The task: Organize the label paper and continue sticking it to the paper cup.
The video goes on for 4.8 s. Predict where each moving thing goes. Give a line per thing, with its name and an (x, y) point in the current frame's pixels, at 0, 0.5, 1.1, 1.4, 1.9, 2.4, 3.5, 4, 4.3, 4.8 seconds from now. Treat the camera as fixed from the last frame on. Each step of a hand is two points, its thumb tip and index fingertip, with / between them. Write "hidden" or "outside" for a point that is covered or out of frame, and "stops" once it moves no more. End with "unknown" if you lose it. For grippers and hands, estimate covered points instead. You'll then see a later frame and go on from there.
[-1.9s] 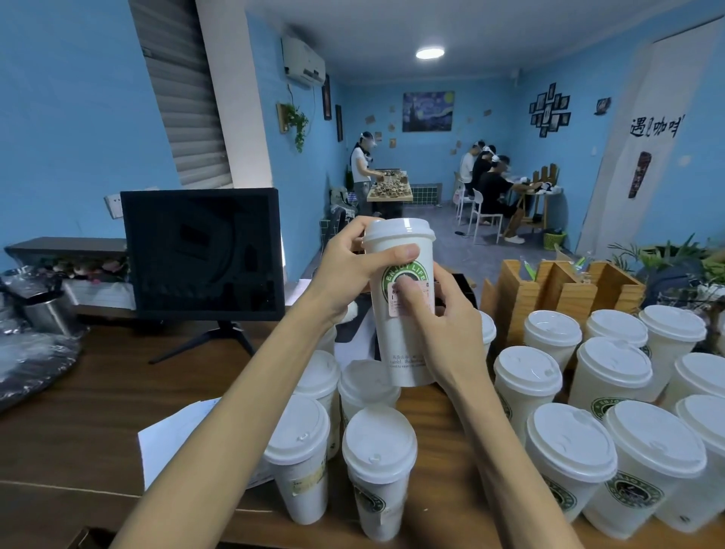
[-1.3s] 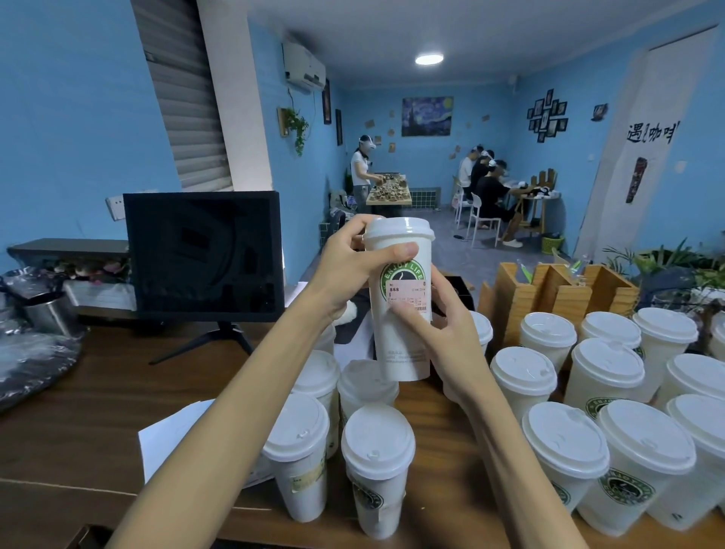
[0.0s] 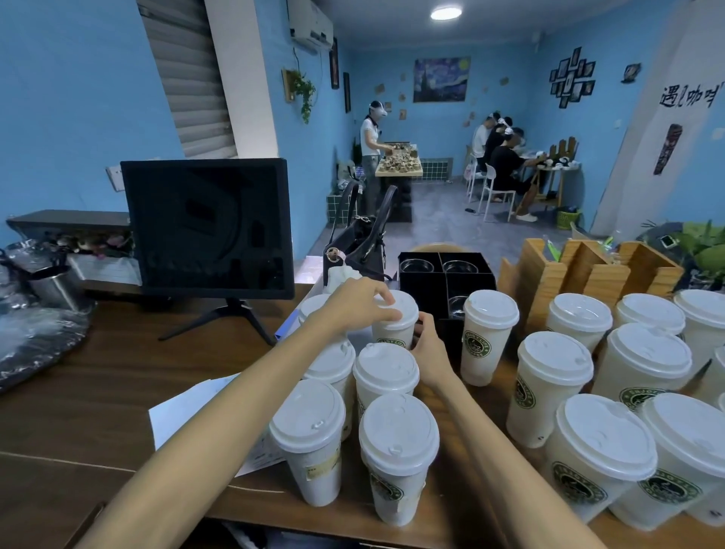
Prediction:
white backing paper: (185, 413) (185, 413) (185, 413) (182, 425) (171, 422) (143, 435) (137, 432) stops
sheet of pastel labels: (263, 453) (263, 453) (263, 453) (263, 453) (263, 453) (222, 418) (219, 409) (120, 410) (200, 346) (697, 406)
green label sticker: hidden hidden hidden hidden hidden hidden hidden (152, 328) (234, 246) outside
blue label sticker: hidden hidden hidden hidden hidden hidden hidden (95, 340) (161, 252) outside
left hand: (401, 312)/(391, 302) (395, 306)/(392, 292) (223, 315)/(228, 307) (191, 438)/(200, 424) (174, 463)/(183, 442) (127, 462)/(145, 441) (198, 427)/(187, 406) (84, 359)/(98, 371) (146, 273)/(159, 298) (704, 310)/(657, 350)
right hand: (379, 349)/(407, 317) (379, 350)/(412, 313) (404, 272)/(395, 253) (342, 312)/(330, 294) (163, 469)/(167, 449) (209, 443)/(219, 429) (237, 406)/(243, 413) (147, 380)/(144, 372) (231, 290)/(209, 310) outside/(724, 372)

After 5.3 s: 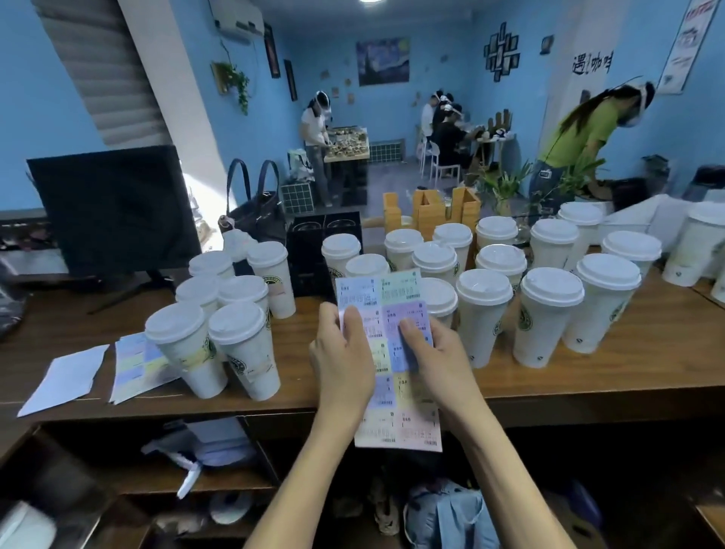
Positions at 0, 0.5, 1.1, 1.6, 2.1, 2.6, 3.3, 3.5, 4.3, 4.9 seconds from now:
sheet of pastel labels: (390, 360) (361, 423) (365, 416) (367, 422) (380, 417) (387, 419) (391, 415) (391, 411) (382, 402) (389, 416)
green label sticker: (400, 286) (378, 350) hidden hidden hidden hidden hidden hidden (395, 344) (386, 368)
blue label sticker: (358, 292) (340, 352) hidden hidden hidden hidden hidden hidden hidden hidden
left hand: (348, 307)/(348, 333) (332, 354)/(339, 385) (364, 345)/(374, 340) (379, 347)/(384, 352) (387, 350)/(390, 352) (385, 344)/(389, 349) (380, 341)/(387, 347) (376, 336)/(379, 339) (394, 349)/(389, 344) (378, 360)/(378, 359)
right hand: (406, 320)/(388, 319) (375, 366)/(362, 363) (374, 347)/(360, 360) (376, 365)/(363, 372) (385, 367)/(370, 366) (391, 360)/(378, 364) (392, 357)/(377, 360) (393, 360)/(378, 359) (404, 335)/(390, 365) (388, 366)/(387, 384)

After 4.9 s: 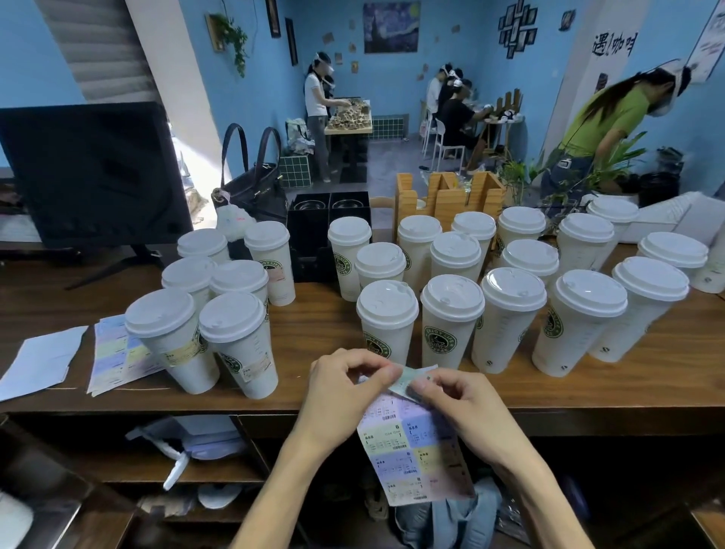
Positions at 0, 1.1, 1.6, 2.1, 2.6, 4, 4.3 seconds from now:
sheet of pastel labels: (410, 439) (422, 466) (406, 453) (393, 444) (390, 445) (381, 437) (382, 446)
green label sticker: (407, 381) (381, 375) (379, 363) (371, 352) (373, 340) (366, 350) (365, 360)
white lidded paper cup with green logo: (387, 325) (387, 325) (373, 320) (357, 311) (355, 311) (352, 320) (351, 327)
left hand: (395, 370)/(396, 369) (373, 372)/(372, 366) (370, 363)/(368, 363) (360, 354)/(355, 354) (361, 342)/(357, 344) (378, 347)/(336, 311) (370, 346)/(340, 315)
right hand: (409, 380)/(410, 403) (390, 386)/(409, 349) (380, 370)/(392, 352) (372, 359)/(390, 307) (366, 363)/(386, 315) (380, 340)/(389, 328) (374, 346)/(373, 347)

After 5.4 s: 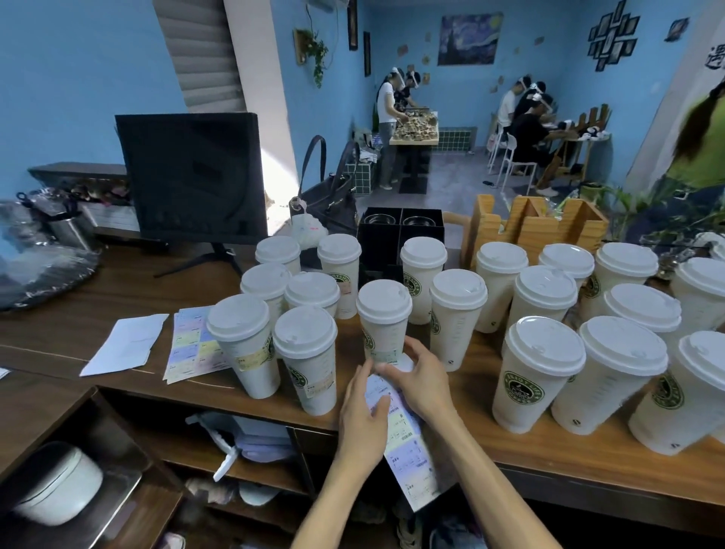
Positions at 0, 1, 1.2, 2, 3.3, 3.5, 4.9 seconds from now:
sheet of pastel labels: (407, 441) (413, 453) (410, 450) (413, 449) (418, 450) (423, 448) (425, 441)
green label sticker: (386, 355) hidden hidden hidden hidden (383, 360) (376, 339)
white lidded paper cup with green logo: (384, 324) (410, 336) (399, 330) (379, 324) (379, 327) (373, 327) (377, 306)
left hand: (385, 396)/(371, 354) (391, 400)/(374, 364) (386, 400)/(371, 362) (403, 346)/(366, 321) (405, 361)/(372, 331) (398, 369)/(362, 329) (393, 343)/(376, 328)
right hand: (378, 368)/(392, 340) (391, 368)/(410, 360) (384, 367)/(401, 358) (398, 375)/(397, 360) (398, 367)/(394, 352) (391, 377)/(391, 341) (405, 372)/(404, 365)

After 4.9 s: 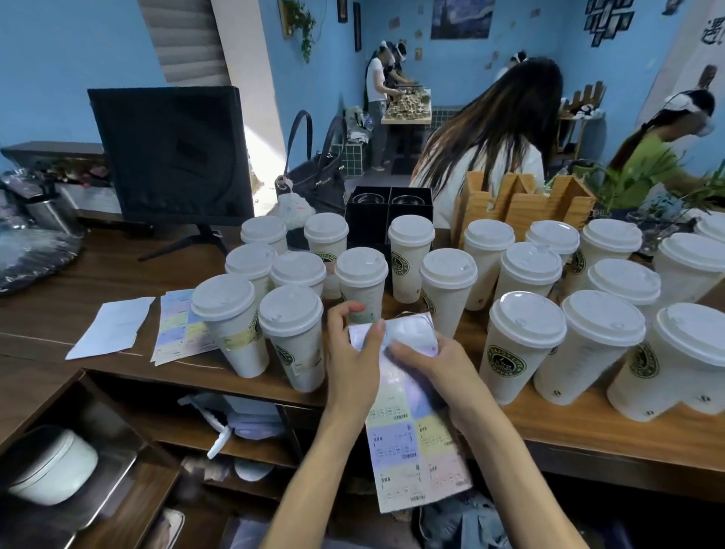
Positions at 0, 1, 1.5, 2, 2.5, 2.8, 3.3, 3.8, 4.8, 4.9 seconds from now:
sheet of pastel labels: (409, 413) (441, 395) (447, 392) (447, 395) (444, 402) (446, 413) (392, 395) (386, 397) (409, 398) (409, 398)
blue label sticker: hidden hidden hidden hidden hidden (378, 325) (359, 327) (373, 335) (414, 336) (418, 334)
left hand: (378, 320)/(361, 305) (411, 339)/(413, 334) (407, 330)/(411, 336) (409, 335)/(411, 342) (391, 317)/(397, 317) (368, 301)/(374, 300) (353, 306)/(358, 305) (369, 318)/(373, 317) (399, 329)/(393, 316) (408, 329)/(405, 320)
right hand: (389, 347)/(389, 341) (420, 351)/(414, 356) (419, 353)/(412, 352) (419, 357)/(413, 355) (424, 361)/(423, 349) (428, 369)/(426, 360) (389, 359)/(404, 352) (389, 358)/(404, 344) (422, 338)/(422, 341) (424, 337)/(422, 340)

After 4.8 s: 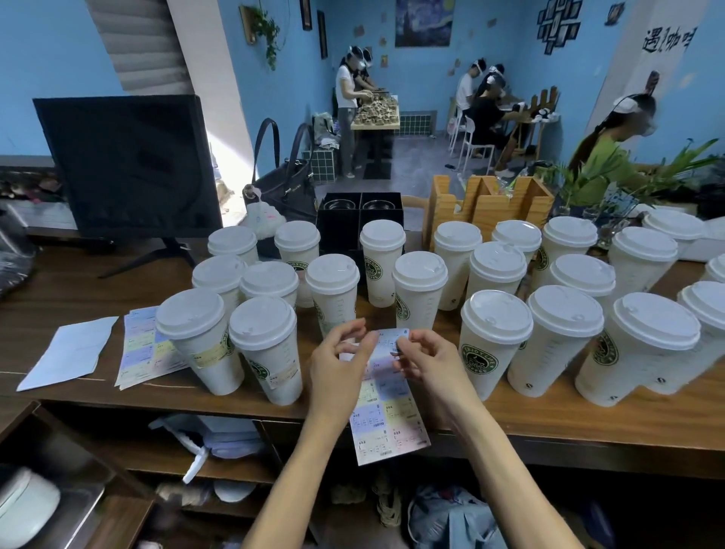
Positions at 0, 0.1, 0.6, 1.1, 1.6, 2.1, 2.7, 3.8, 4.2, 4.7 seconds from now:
blue label sticker: (390, 341) (393, 338) (394, 329) (380, 334) (381, 342) (386, 325) (412, 324) (403, 327) (401, 327) (394, 330)
white paper cup with green logo: (418, 292) (418, 292) (418, 292) (418, 292) (414, 292) (402, 289) (401, 289) (398, 302) (404, 313) (394, 319)
left hand: (374, 334)/(368, 322) (383, 334)/(380, 325) (388, 329)/(382, 323) (371, 335)/(367, 329) (373, 342)/(370, 337) (378, 324)/(375, 318) (413, 324)/(391, 308) (407, 321)/(371, 289) (395, 311)/(375, 289) (380, 308)/(374, 304)
right hand: (397, 341)/(397, 345) (400, 340)/(398, 344) (401, 329)/(401, 333) (401, 347)/(428, 332) (383, 327)/(437, 296) (385, 334)/(417, 297) (388, 331)/(423, 293) (382, 340)/(416, 302) (407, 308)/(422, 287) (424, 314)/(419, 291)

